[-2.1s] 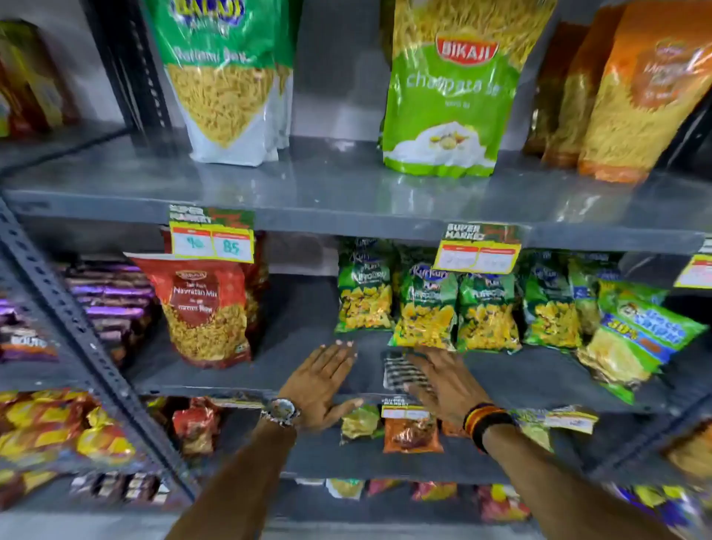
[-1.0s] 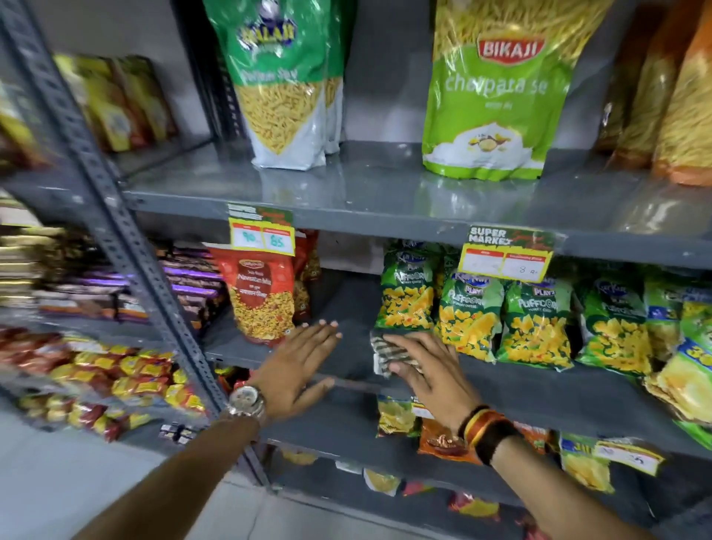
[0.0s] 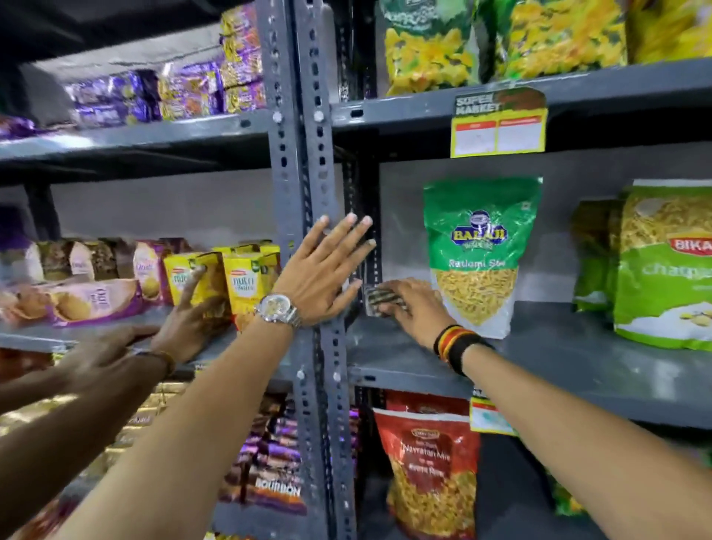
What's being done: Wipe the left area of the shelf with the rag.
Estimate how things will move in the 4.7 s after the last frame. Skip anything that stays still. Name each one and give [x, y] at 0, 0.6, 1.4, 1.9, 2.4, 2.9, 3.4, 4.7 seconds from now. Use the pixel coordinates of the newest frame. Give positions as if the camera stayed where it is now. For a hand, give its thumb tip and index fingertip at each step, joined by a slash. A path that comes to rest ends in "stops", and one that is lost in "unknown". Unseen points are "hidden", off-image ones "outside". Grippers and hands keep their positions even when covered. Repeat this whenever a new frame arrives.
checkered rag: [382, 298] [376, 281] [368, 322] [370, 337] [384, 348] [411, 335] [418, 327] [486, 325]
left hand: [358, 278]/[367, 235] [355, 277]/[366, 235] [355, 276]/[367, 235] [354, 277]/[367, 237] [352, 276]/[367, 237] [352, 276]/[366, 237] [354, 275]/[365, 237] [406, 329]/[403, 284]
right hand: [385, 304]/[381, 287] [379, 286]/[377, 277] [372, 325]/[365, 321] [379, 336]/[368, 332] [388, 350]/[375, 344] [413, 334]/[402, 329] [419, 327]/[406, 322] [494, 327]/[477, 319]

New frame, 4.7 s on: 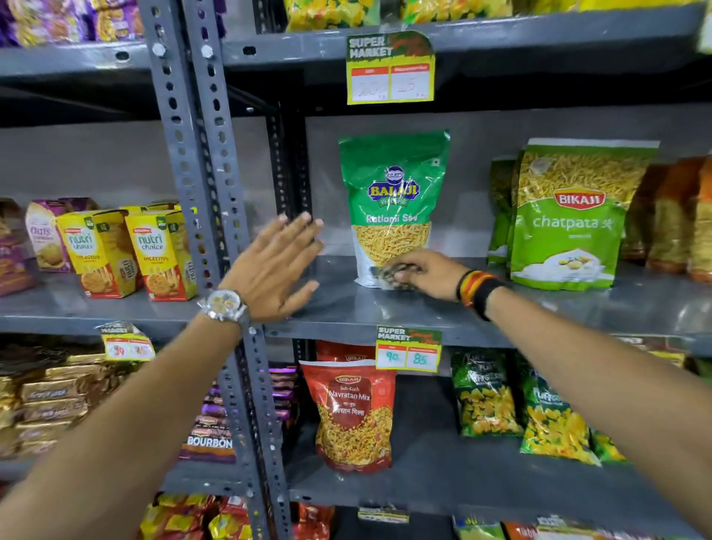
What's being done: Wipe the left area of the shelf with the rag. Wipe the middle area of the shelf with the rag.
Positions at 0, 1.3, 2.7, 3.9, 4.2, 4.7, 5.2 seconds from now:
checkered rag: [394, 275] [467, 285] [444, 254] [473, 302] [463, 290] [497, 301] [580, 283]
left hand: [316, 281]/[315, 238] [397, 332]/[380, 289] [427, 335]/[419, 290] [432, 335]/[414, 290] [433, 335]/[413, 290] [432, 336]/[413, 293] [523, 332]/[487, 293]
right hand: [400, 276]/[386, 270] [472, 286]/[460, 283] [448, 252]/[432, 249] [469, 300]/[454, 296] [465, 290]/[453, 287] [502, 302]/[487, 299] [587, 281]/[572, 277]

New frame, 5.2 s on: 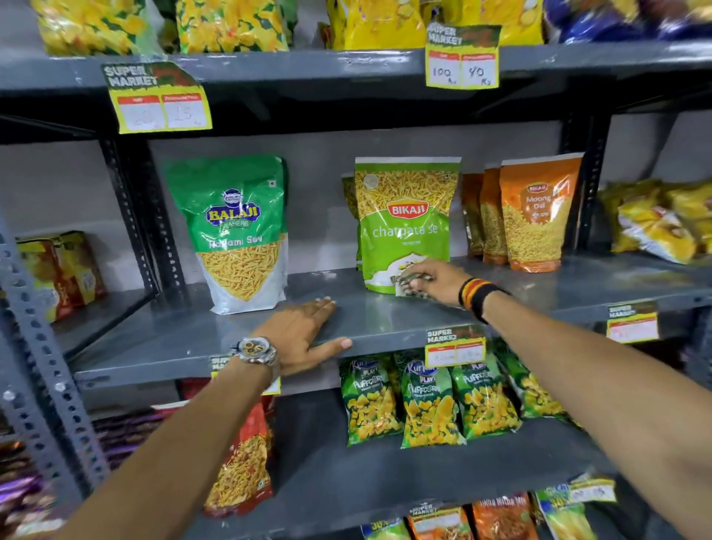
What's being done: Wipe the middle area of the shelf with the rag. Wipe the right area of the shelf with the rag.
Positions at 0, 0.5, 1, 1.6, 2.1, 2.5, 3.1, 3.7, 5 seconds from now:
checkered rag: [411, 285] [405, 302] [418, 299] [384, 297] [461, 277] [495, 312] [528, 287] [444, 250] [477, 272]
left hand: [347, 341]/[330, 306] [361, 342]/[341, 307] [359, 343]/[339, 307] [359, 343]/[339, 307] [430, 334]/[394, 303] [448, 333]/[416, 297] [453, 333]/[421, 296] [483, 324]/[449, 289] [481, 325]/[447, 291]
right hand: [414, 283]/[405, 280] [407, 297]/[395, 297] [420, 298]/[408, 299] [386, 295]/[376, 293] [463, 277]/[452, 276] [499, 308]/[481, 307] [530, 283]/[511, 280] [451, 252]/[442, 250] [470, 268]/[463, 265]

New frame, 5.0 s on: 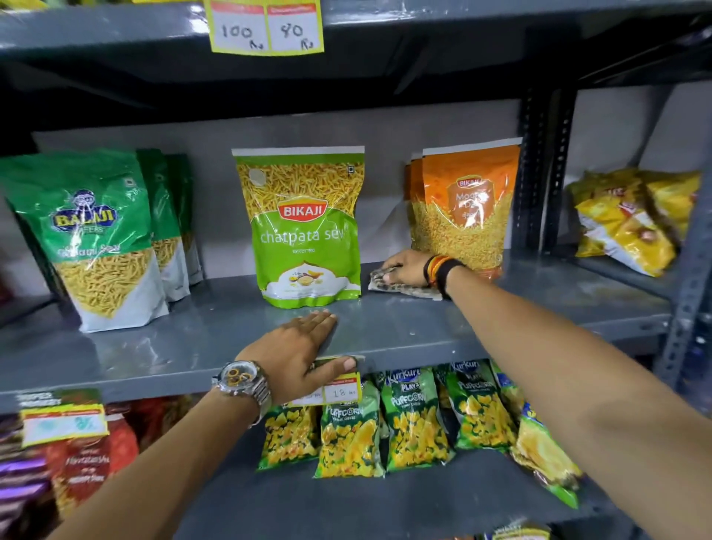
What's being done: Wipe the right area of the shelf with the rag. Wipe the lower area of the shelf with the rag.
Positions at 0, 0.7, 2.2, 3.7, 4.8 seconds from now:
checkered rag: [395, 283] [471, 278] [563, 321] [543, 236] [541, 278]
left hand: [350, 360]/[336, 311] [349, 362]/[333, 314] [462, 355]/[426, 303] [561, 333]/[505, 286] [545, 338]/[505, 289]
right hand: [384, 279]/[381, 275] [460, 270]/[446, 263] [557, 317]/[531, 309] [542, 231]/[532, 231] [542, 274]/[530, 272]

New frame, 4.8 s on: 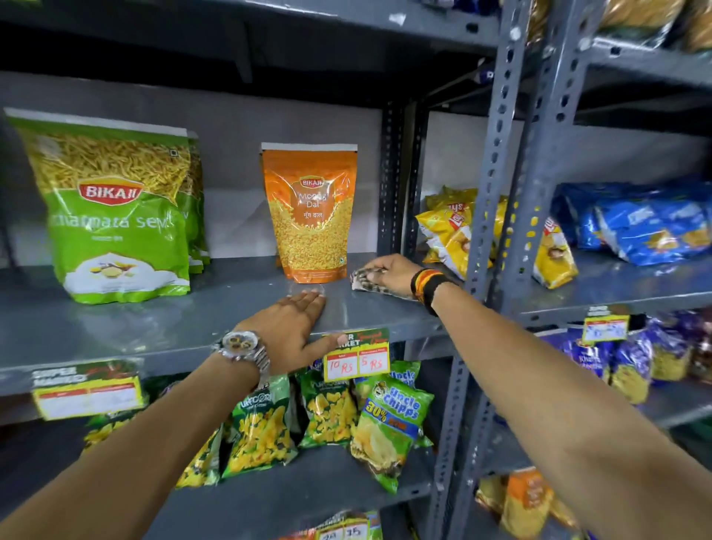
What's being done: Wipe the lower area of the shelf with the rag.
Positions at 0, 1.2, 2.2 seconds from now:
checkered rag: [370, 281] [332, 316] [305, 484]
left hand: [343, 337]/[325, 290] [294, 349]/[278, 299] [234, 537]/[219, 508]
right hand: [369, 277]/[364, 274] [335, 309]/[325, 305] [290, 506]/[294, 469]

